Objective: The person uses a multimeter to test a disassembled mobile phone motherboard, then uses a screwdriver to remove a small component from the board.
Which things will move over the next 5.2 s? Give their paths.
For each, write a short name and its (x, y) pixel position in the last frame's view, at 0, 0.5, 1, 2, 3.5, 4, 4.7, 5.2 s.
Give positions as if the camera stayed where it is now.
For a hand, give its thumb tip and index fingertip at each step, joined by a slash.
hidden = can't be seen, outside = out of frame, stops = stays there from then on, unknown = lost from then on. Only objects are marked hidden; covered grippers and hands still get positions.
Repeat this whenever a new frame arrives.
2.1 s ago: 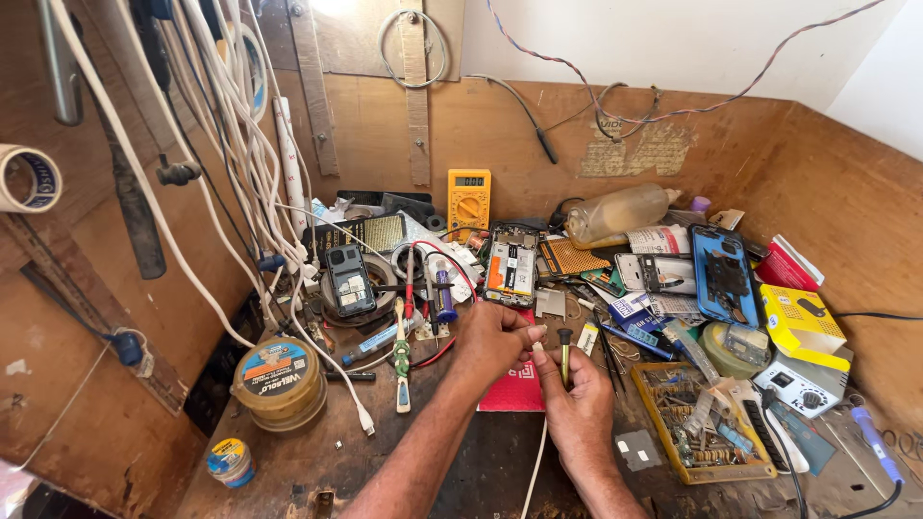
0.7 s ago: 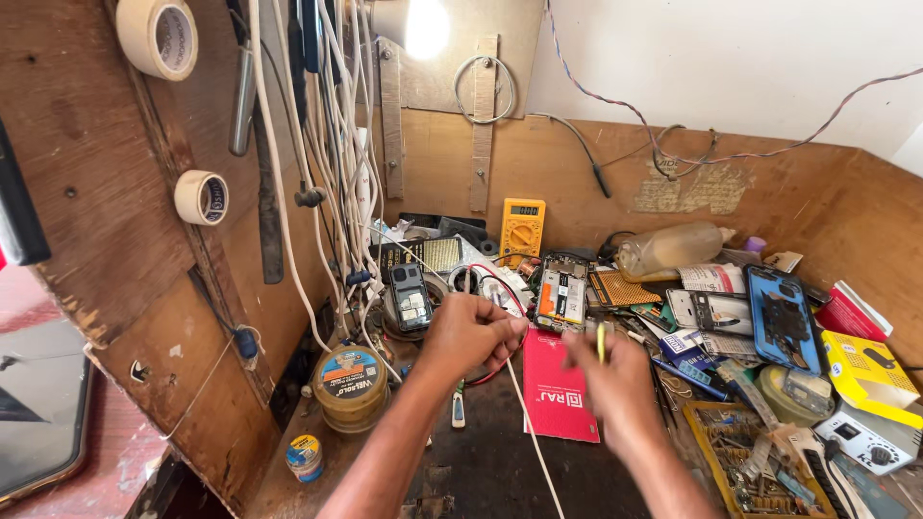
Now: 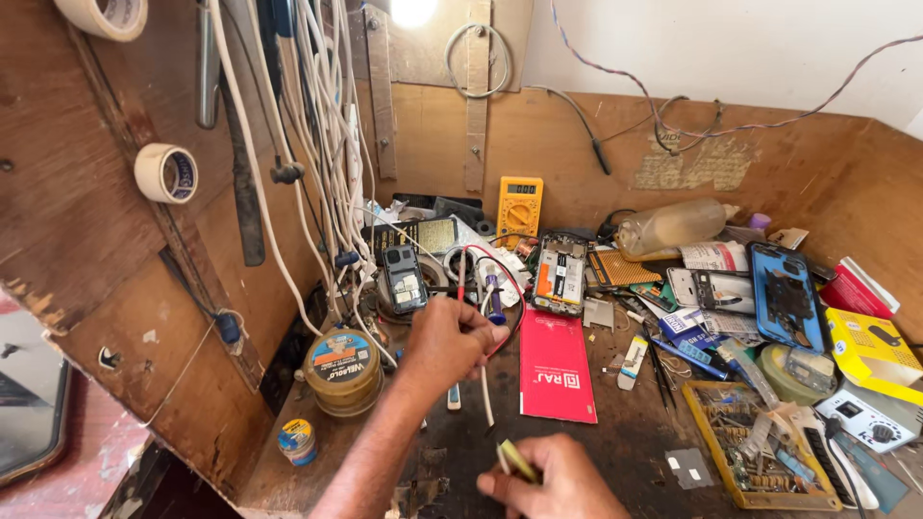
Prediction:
white charging cable: (485, 386) (416, 357) (432, 418) (427, 346) stops
small circuit board: (499, 333) hidden hidden (559, 352) (556, 350) (562, 376) (578, 355) (575, 354)
yellow screwdriver: (516, 460) (429, 389) (485, 383) (603, 353) (598, 357) (606, 351) (625, 352) (628, 352)
left hand: (500, 331)/(488, 341) (429, 238)/(422, 242) (458, 293)/(452, 292) (547, 344)/(551, 334) (546, 342)/(551, 326) (562, 357)/(564, 344) (563, 364)/(569, 350) (559, 357)/(566, 348)
right hand: (486, 486)/(503, 494) (407, 402)/(423, 408) (451, 385)/(465, 382) (573, 363)/(570, 356) (569, 367)/(569, 362) (573, 360)/(575, 333) (593, 356)/(589, 343) (594, 355)/(589, 346)

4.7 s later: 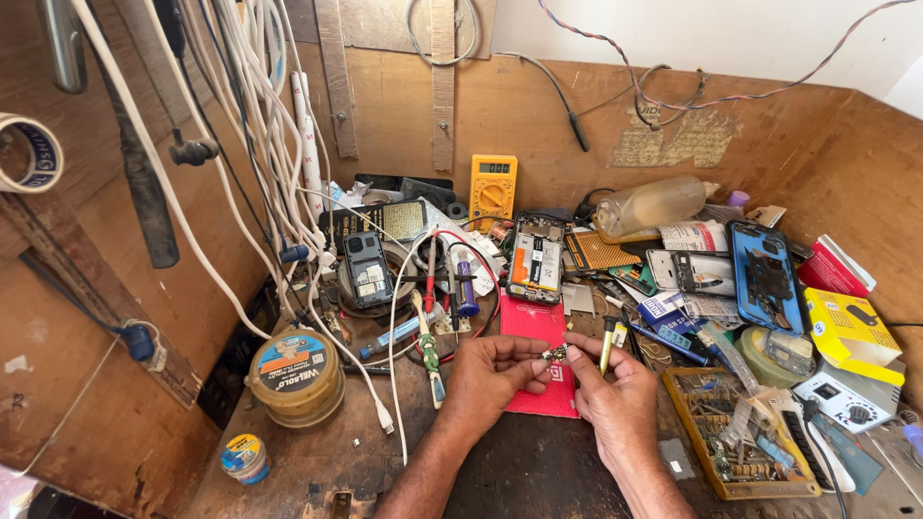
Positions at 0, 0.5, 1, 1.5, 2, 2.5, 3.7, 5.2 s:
left hand: (540, 363)/(546, 348) (535, 357)/(543, 346) (532, 357)/(542, 345) (532, 357)/(542, 345) (535, 358)/(544, 347) (538, 359)/(542, 335) (527, 341)/(527, 336) (525, 331)/(530, 353)
right hand: (572, 354)/(567, 340) (573, 353)/(568, 343) (572, 356)/(569, 345) (568, 358)/(566, 346) (568, 357)/(566, 345) (565, 358)/(558, 343) (555, 362)/(551, 354) (565, 353)/(560, 355)

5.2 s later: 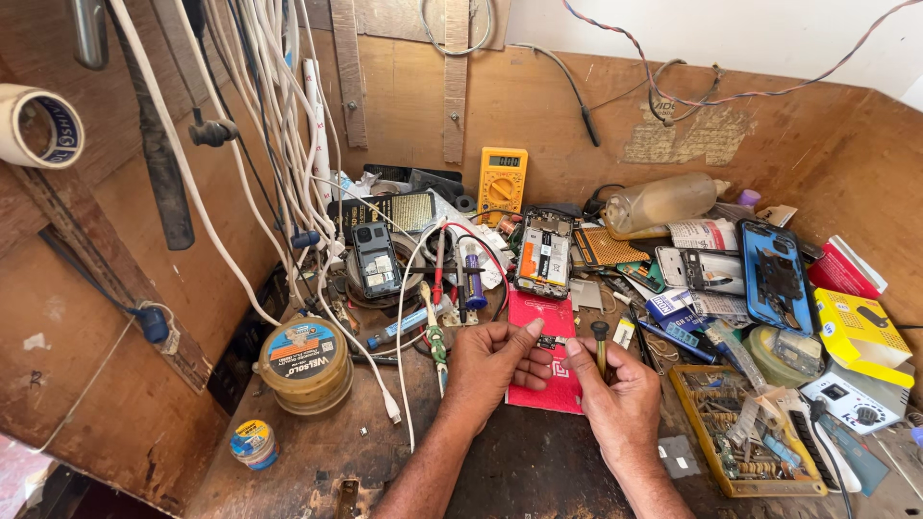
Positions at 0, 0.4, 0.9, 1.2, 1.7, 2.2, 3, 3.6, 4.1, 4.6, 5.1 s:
small circuit board: (549, 342) (550, 344) (552, 344) (551, 346) (550, 346) (534, 327) (508, 320) (514, 340) (520, 356) (516, 354) (508, 358)
yellow screwdriver: (601, 353) (601, 351) (602, 351) (600, 352) (600, 351) (617, 349) (601, 355) (719, 300) (652, 282) (656, 298) (656, 320)
red RAJ booklet: (545, 352) (545, 352) (545, 352) (545, 352) (545, 352) (545, 352) (537, 349) (645, 271) (607, 273) stops
right hand: (574, 347)/(569, 349) (575, 345)/(566, 359) (576, 345)/(568, 358) (575, 346)/(565, 355) (574, 347)/(567, 353) (591, 340)/(580, 350) (562, 361)/(571, 373) (675, 298)/(682, 302) (657, 295)/(666, 284) (659, 310)/(676, 299) (759, 355)/(770, 349)

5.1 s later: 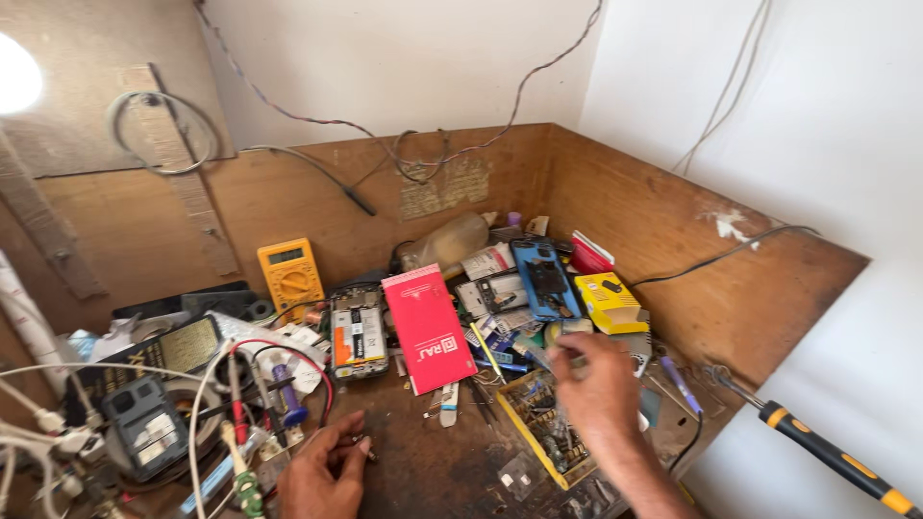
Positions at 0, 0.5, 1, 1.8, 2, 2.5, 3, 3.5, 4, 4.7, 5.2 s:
yellow cardboard box: (611, 301) (611, 301) (606, 296) (597, 285) stops
right hand: (554, 355)/(560, 346) (619, 358)/(624, 345) (604, 320)/(641, 288) (601, 293)/(634, 269) (671, 321)/(696, 310) (680, 363)/(690, 354) (637, 367)/(657, 353) (614, 356)/(638, 373) (622, 358)/(637, 370) stops

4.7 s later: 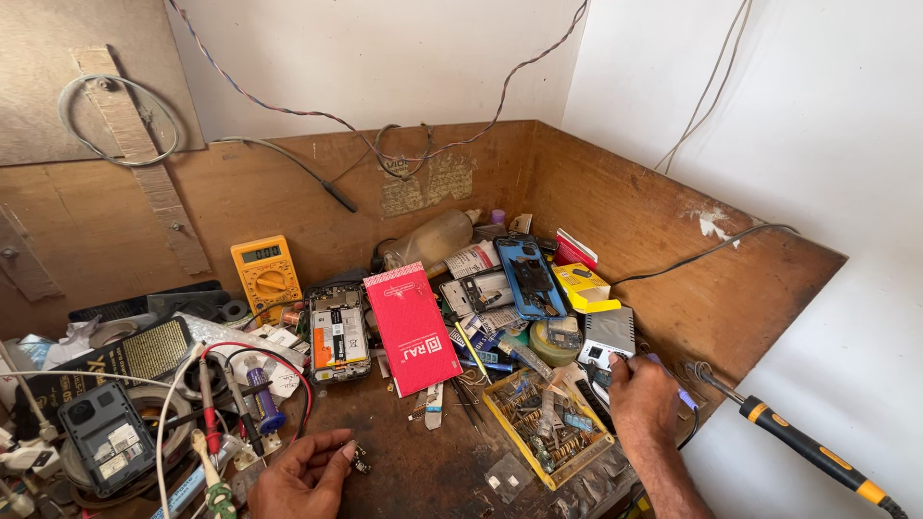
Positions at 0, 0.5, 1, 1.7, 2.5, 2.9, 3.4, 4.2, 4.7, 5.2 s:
small circuit board: (358, 460) (359, 458) (358, 459) (352, 463) (354, 461) (355, 460) (357, 458) (361, 454) (367, 444) (371, 435)
left hand: (347, 449)/(343, 436) (348, 447)/(346, 435) (347, 449)/(344, 435) (340, 453)/(338, 438) (342, 453)/(339, 438) (342, 451)/(338, 436) (344, 450)/(340, 434) (351, 443)/(351, 430) (357, 430)/(352, 415) (357, 413)/(351, 407)
right hand: (610, 363)/(617, 378) (611, 366)/(618, 374) (612, 365)/(621, 373) (609, 366)/(620, 378) (695, 382)/(703, 392) (663, 381)/(680, 378) (608, 365)/(635, 368) (628, 365)/(651, 357) (539, 397)/(549, 388) (441, 419)/(446, 406)

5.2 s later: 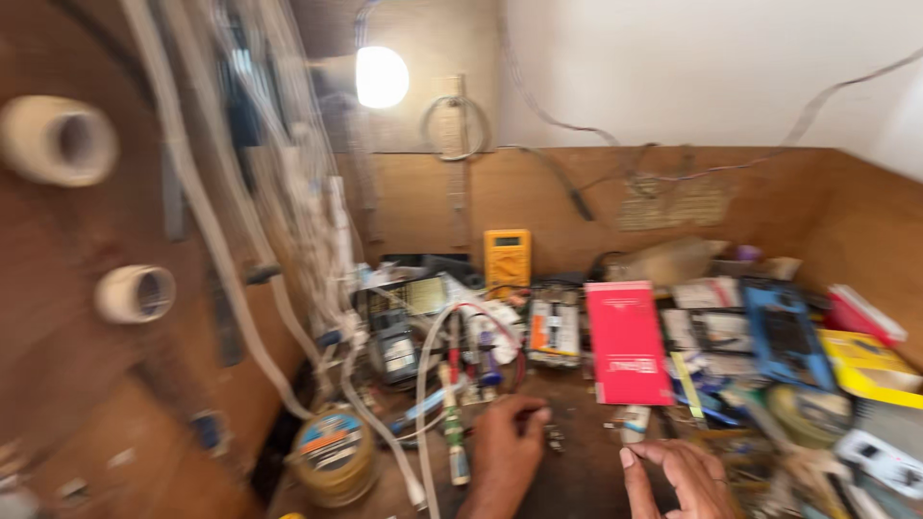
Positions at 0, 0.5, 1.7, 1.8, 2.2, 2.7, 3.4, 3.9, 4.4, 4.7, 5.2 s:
small blue and yellow tub: hidden (289, 518) (289, 518) (289, 518) (289, 518) (289, 518) (289, 518) (289, 518) (289, 518) (289, 518) (454, 463)
thin dark hand tool: hidden hidden hidden hidden hidden hidden hidden hidden (712, 294) (607, 343) (544, 379)
left hand: (545, 411)/(540, 404) (459, 391)/(464, 372) (423, 365)/(425, 360) (422, 390)/(427, 388) (403, 420)/(416, 421) (501, 420)/(499, 413) (552, 467)/(551, 449) (567, 481)/(551, 469) (354, 510)/(322, 482) outside/(263, 509) (463, 484)/(442, 437)
right hand: (628, 454)/(638, 443) (576, 439)/(586, 437) (573, 443)/(583, 442) (573, 445)/(583, 445) (574, 445)/(582, 444) (571, 445)/(580, 442) (582, 444)/(588, 434) (730, 384)/(735, 389) (713, 313)/(722, 319) (637, 325)/(627, 315) (552, 389)/(542, 389)

